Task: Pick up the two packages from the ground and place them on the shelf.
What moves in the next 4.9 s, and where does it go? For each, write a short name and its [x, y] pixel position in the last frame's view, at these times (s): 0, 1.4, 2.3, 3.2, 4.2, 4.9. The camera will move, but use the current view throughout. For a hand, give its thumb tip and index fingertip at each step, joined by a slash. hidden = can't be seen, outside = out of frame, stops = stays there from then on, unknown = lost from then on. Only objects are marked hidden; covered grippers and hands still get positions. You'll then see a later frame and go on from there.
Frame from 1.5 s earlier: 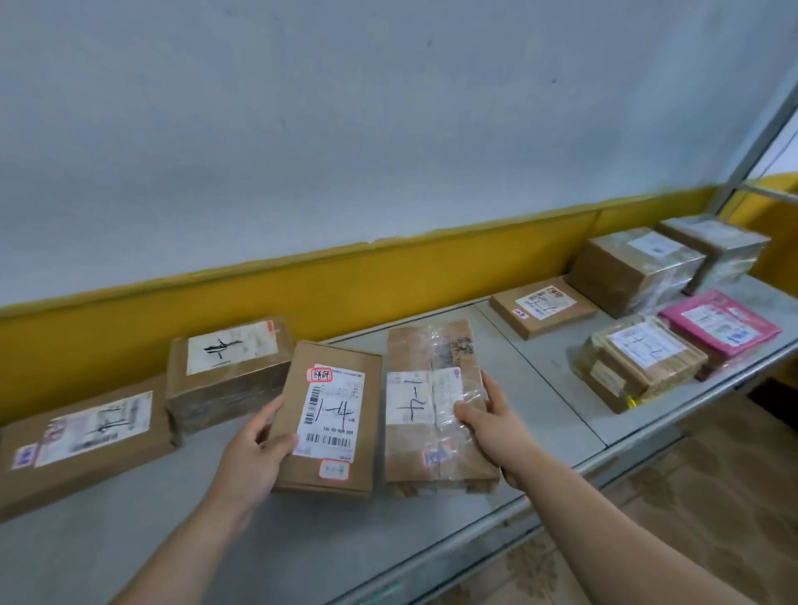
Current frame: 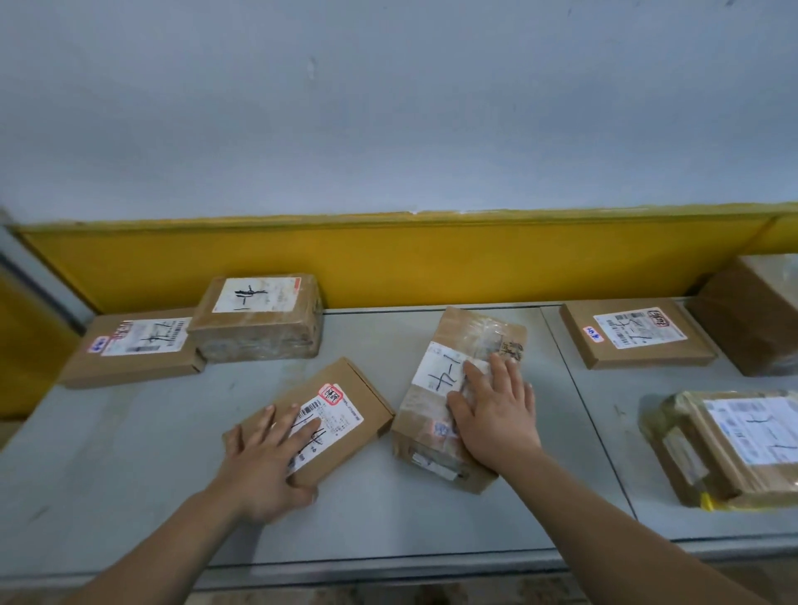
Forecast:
flat brown cardboard box with white label: [312, 427] [227, 431] [228, 431] [169, 447] [168, 443] [164, 442]
long brown box with clear tape: [459, 393] [393, 340] [416, 307] [420, 305] [442, 315] [444, 318]
medium taped brown box marked 1-4: [258, 316] [258, 316] [258, 316] [260, 310] [285, 314] [285, 314]
left hand: [319, 489]/[316, 412] [266, 426]/[250, 380] [266, 428]/[249, 382] [206, 445]/[184, 398] [207, 436]/[188, 395] [175, 484]/[157, 418]
right hand: [453, 386]/[468, 355] [356, 359]/[380, 317] [374, 312]/[403, 285] [267, 333]/[256, 296] [392, 340]/[404, 301] [286, 443]/[304, 395]

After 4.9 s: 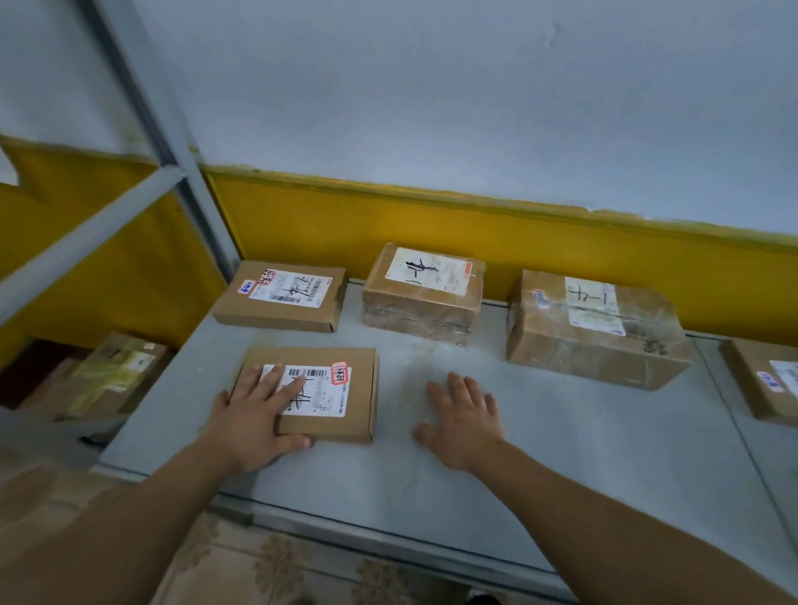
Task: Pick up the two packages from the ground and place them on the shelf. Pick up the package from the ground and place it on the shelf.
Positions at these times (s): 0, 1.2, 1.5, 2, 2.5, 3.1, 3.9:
flat brown cardboard box with white label: [305, 392] [244, 394] [242, 395] [224, 397] [230, 394] stops
left hand: [314, 434]/[299, 368] [249, 426]/[246, 367] [249, 428]/[243, 365] [231, 428]/[227, 368] [169, 452]/[170, 389] outside outside
right hand: [417, 420]/[432, 376] [315, 450]/[351, 408] [304, 450]/[339, 410] [306, 467]/[343, 421] [296, 447]/[335, 406] outside/[24, 471] outside

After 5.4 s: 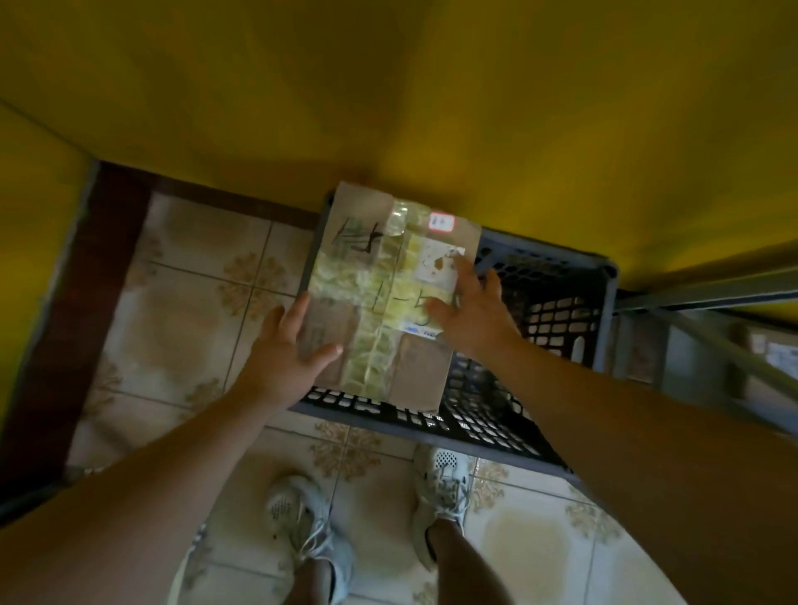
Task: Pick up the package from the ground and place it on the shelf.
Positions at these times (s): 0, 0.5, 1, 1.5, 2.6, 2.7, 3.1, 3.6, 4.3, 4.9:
large brown box with yellow tape: [389, 297] [389, 300] [530, 460] hidden hidden hidden hidden hidden hidden hidden
left hand: [341, 342]/[305, 288] [352, 356]/[316, 289] unknown
right hand: [426, 297]/[456, 253] [432, 289]/[476, 242] outside unknown

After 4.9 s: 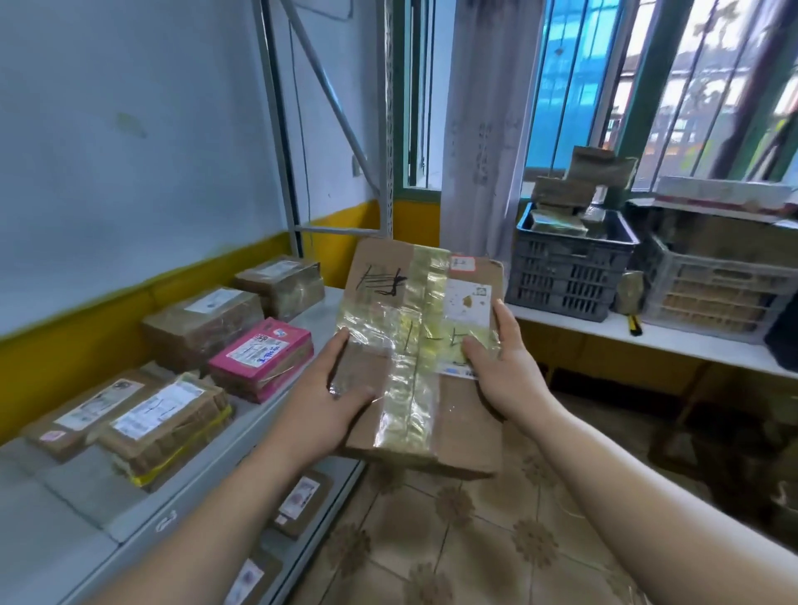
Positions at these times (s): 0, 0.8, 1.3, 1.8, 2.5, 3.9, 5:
large brown box with yellow tape: [421, 355] [437, 247] [380, 261] [354, 278] [358, 282] [344, 279] [342, 274]
left hand: [373, 378]/[346, 321] [414, 267]/[395, 240] [356, 285]/[335, 267] [337, 293]/[315, 287] [338, 299]/[317, 297] [339, 296]/[310, 294] [335, 295]/[306, 294]
right hand: [468, 332]/[497, 293] [455, 243]/[464, 225] [389, 260]/[390, 244] [362, 278]/[363, 266] [340, 283]/[328, 273] [346, 284]/[341, 275] [342, 281]/[334, 272]

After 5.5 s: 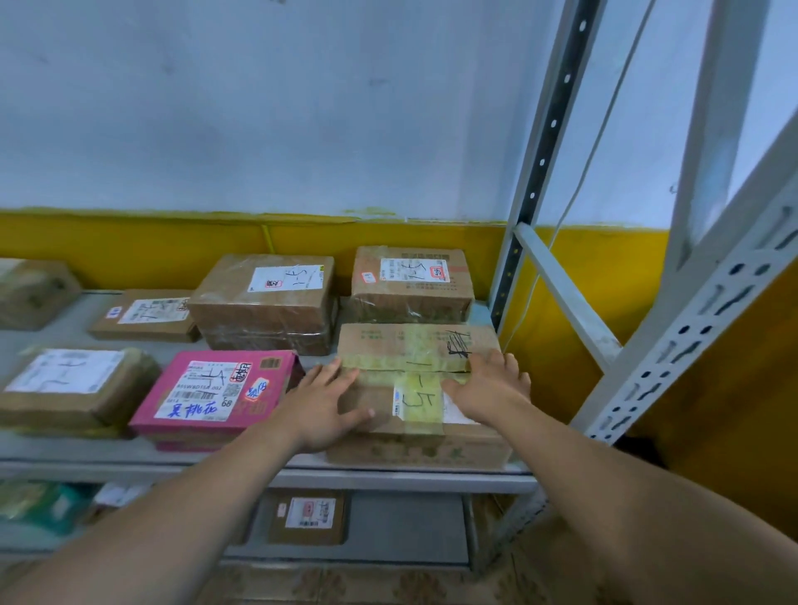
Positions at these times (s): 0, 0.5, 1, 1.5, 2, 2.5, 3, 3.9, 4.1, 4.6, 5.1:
left hand: [376, 407]/[357, 361] [117, 431]/[116, 369] outside outside outside outside outside outside outside outside outside
right hand: [444, 376]/[468, 355] [167, 352]/[214, 318] outside outside outside outside outside outside outside outside outside

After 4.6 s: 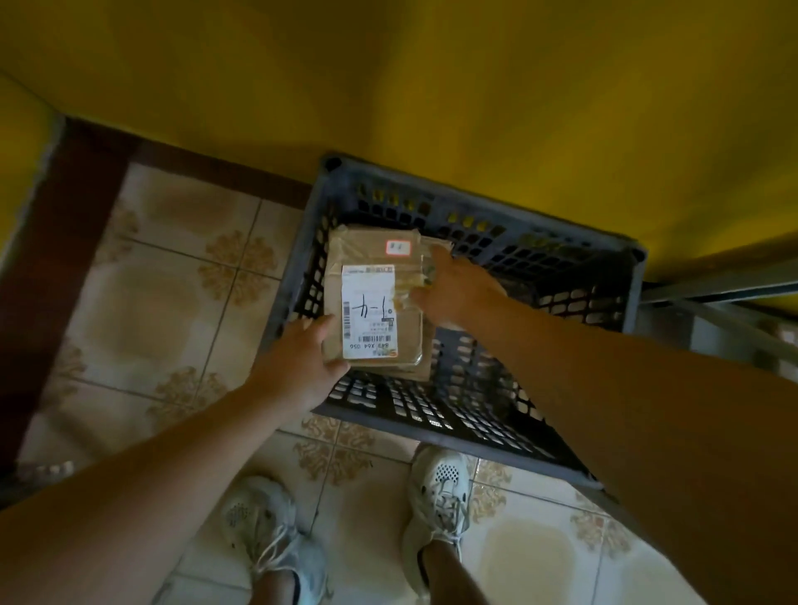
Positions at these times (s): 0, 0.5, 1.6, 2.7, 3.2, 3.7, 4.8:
left hand: [348, 358]/[333, 309] [355, 349]/[336, 276] unknown
right hand: [410, 290]/[433, 245] [393, 263]/[420, 226] unknown

